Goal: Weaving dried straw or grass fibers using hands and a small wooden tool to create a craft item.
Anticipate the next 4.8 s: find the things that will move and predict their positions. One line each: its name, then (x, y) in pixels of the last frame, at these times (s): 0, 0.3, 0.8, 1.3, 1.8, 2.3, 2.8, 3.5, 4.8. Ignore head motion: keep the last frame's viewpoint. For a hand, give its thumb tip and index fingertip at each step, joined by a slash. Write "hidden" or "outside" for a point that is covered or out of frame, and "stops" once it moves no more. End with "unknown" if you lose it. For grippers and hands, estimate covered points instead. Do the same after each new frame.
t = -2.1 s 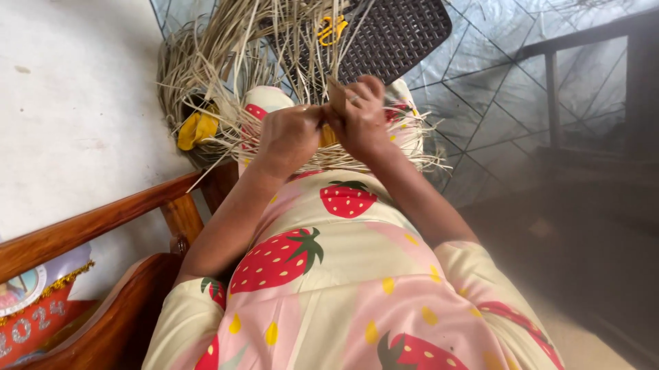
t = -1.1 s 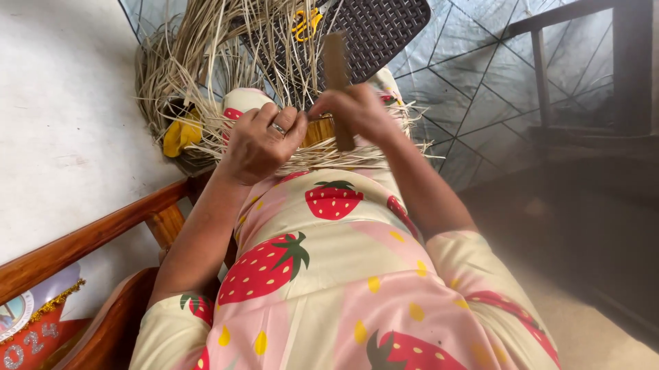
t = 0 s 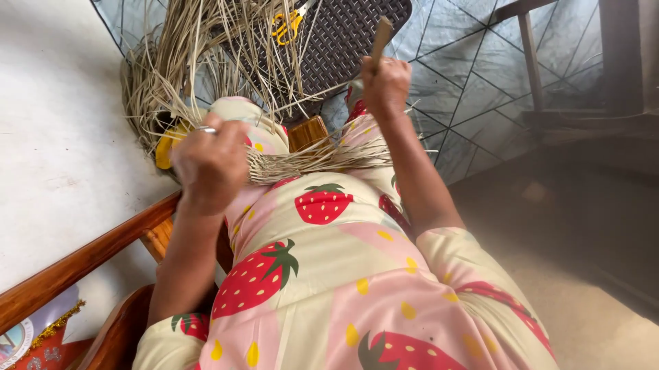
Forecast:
flat wooden stick tool: (378, 49) (460, 85) (348, 47) (333, 53) stops
partly woven straw bundle: (304, 161) (304, 161) (292, 166) (276, 175) (263, 180) (281, 169) (282, 167) (290, 166) (267, 170)
single straw strand: (301, 101) (171, 157) (271, 152) (266, 138) (269, 139) (280, 142) hidden hidden hidden
left hand: (236, 124)/(240, 127) (127, 133)/(137, 147) (264, 161)/(270, 149) (233, 135)/(241, 137) (220, 144)/(221, 148) (270, 142)/(275, 146) (203, 145)/(211, 142) (207, 154)/(208, 152) (235, 156)/(234, 164)
right hand: (369, 60)/(370, 70) (443, 92)/(441, 99) (357, 68)/(358, 45) (289, 134)/(291, 148) (305, 126)/(300, 120) (292, 152)/(291, 153) (301, 166)/(301, 162) (290, 164)/(285, 159) (276, 157)/(269, 154)

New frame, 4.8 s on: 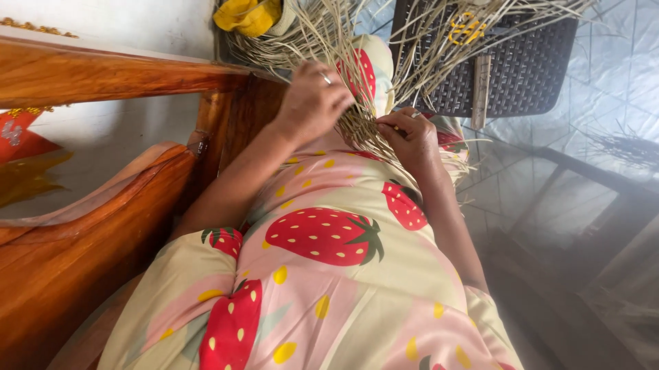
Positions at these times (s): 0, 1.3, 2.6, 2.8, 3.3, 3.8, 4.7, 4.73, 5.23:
left hand: (350, 94)/(340, 99) (350, 129)/(346, 129) (352, 130)/(356, 119) (354, 133)/(355, 126) (355, 133)/(354, 127) (353, 133)/(349, 127) (350, 135)/(346, 130) stops
right hand: (380, 129)/(378, 123) (378, 124)/(375, 116) (370, 131)/(372, 125) (372, 131)/(373, 125) (372, 128)/(374, 123) (371, 133)/(372, 126) (383, 105)/(364, 100) (377, 109)/(357, 102) (408, 19)/(406, 25)

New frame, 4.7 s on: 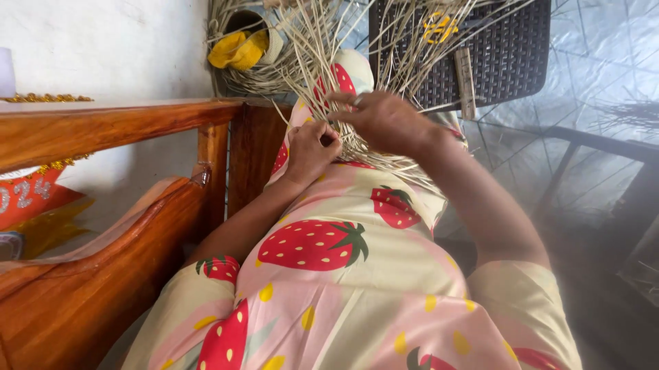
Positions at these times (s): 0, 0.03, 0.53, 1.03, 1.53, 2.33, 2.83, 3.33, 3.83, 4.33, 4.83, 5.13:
right hand: (361, 111)/(340, 110) (356, 116)/(335, 113) (370, 24)/(370, 30) (370, 3)/(374, 4) (348, 107)/(350, 99) (349, 153)/(354, 150) (360, 129)/(361, 129) (358, 146)/(358, 147) (355, 125)/(356, 130) (366, 142)/(366, 138) (350, 138)/(353, 132) (355, 114)/(354, 109)

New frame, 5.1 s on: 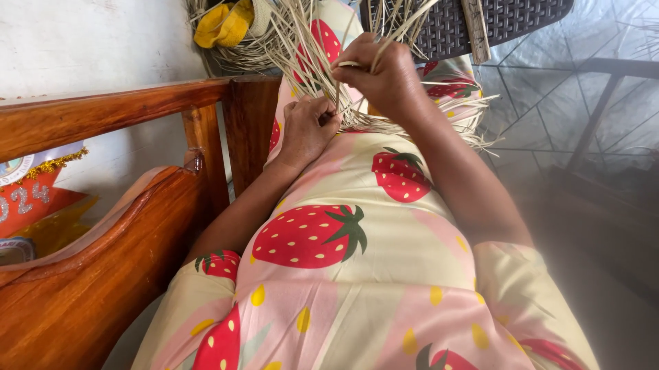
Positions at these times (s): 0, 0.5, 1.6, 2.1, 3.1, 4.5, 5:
partly woven straw bundle: (350, 117) (341, 115) (336, 116) (351, 120) (354, 122) (338, 125) (342, 126)
left hand: (337, 120)/(332, 122) (339, 118)/(337, 115) (329, 105)/(329, 105) (335, 116)/(329, 117) (339, 124)/(338, 116) (339, 123)/(336, 124) (339, 131)/(333, 126)
right hand: (338, 78)/(336, 72) (350, 120)/(354, 115) (339, 116)/(340, 124) (365, 92)/(367, 84) (361, 88)/(362, 81) (342, 135)/(351, 133) (350, 131)/(355, 120)

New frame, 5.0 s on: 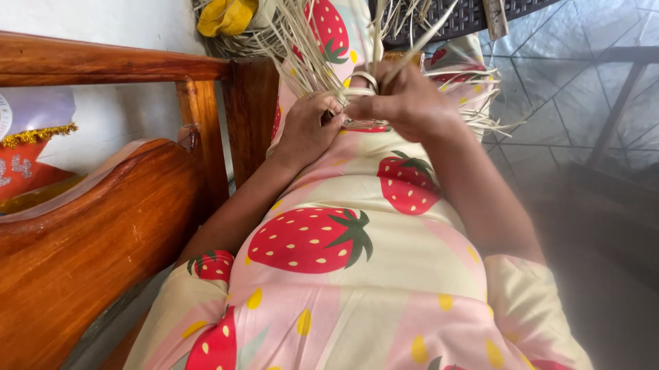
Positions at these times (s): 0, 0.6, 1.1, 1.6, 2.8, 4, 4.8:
left hand: (342, 118)/(336, 112) (342, 108)/(343, 99) (340, 109)/(337, 107) (341, 111)/(338, 107) (343, 112)/(348, 100) (343, 119)/(341, 109) (339, 123)/(344, 108)
right hand: (352, 114)/(358, 102) (360, 104)/(355, 100) (367, 68)/(381, 70) (349, 95)/(366, 91) (358, 103)/(368, 92) (344, 94)/(359, 91) (342, 99)/(340, 95)

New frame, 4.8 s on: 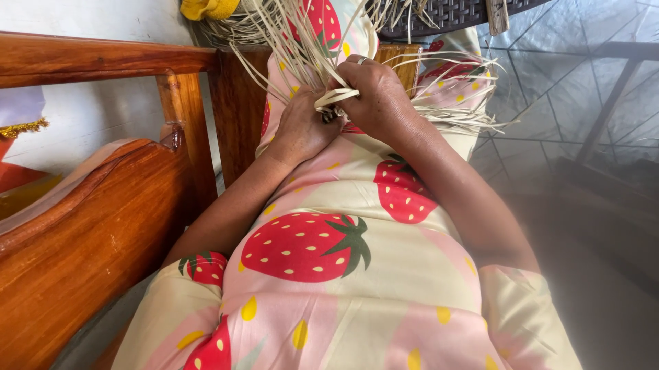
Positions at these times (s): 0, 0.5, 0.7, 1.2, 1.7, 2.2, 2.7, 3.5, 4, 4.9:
partly woven straw bundle: (340, 110) (340, 110) (346, 113) (351, 112) (343, 104) (342, 105) (353, 112) (342, 104) (346, 113) (358, 115)
left hand: (336, 120)/(342, 105) (338, 123)/(338, 107) (340, 121)/(339, 112) (339, 109)/(340, 97) (340, 115)/(334, 109) (346, 113)/(339, 115) (338, 110)/(332, 109) (341, 125)/(349, 111) (343, 99)/(347, 94) (347, 115)/(342, 111)
right hand: (341, 96)/(338, 91) (337, 97)/(338, 90) (356, 96)/(342, 87) (356, 95)/(361, 87) (341, 116)/(350, 98) (345, 132)/(355, 111) (371, 88)/(377, 82) (339, 106)/(353, 100) (355, 107)/(382, 102) (366, 97)/(363, 81)

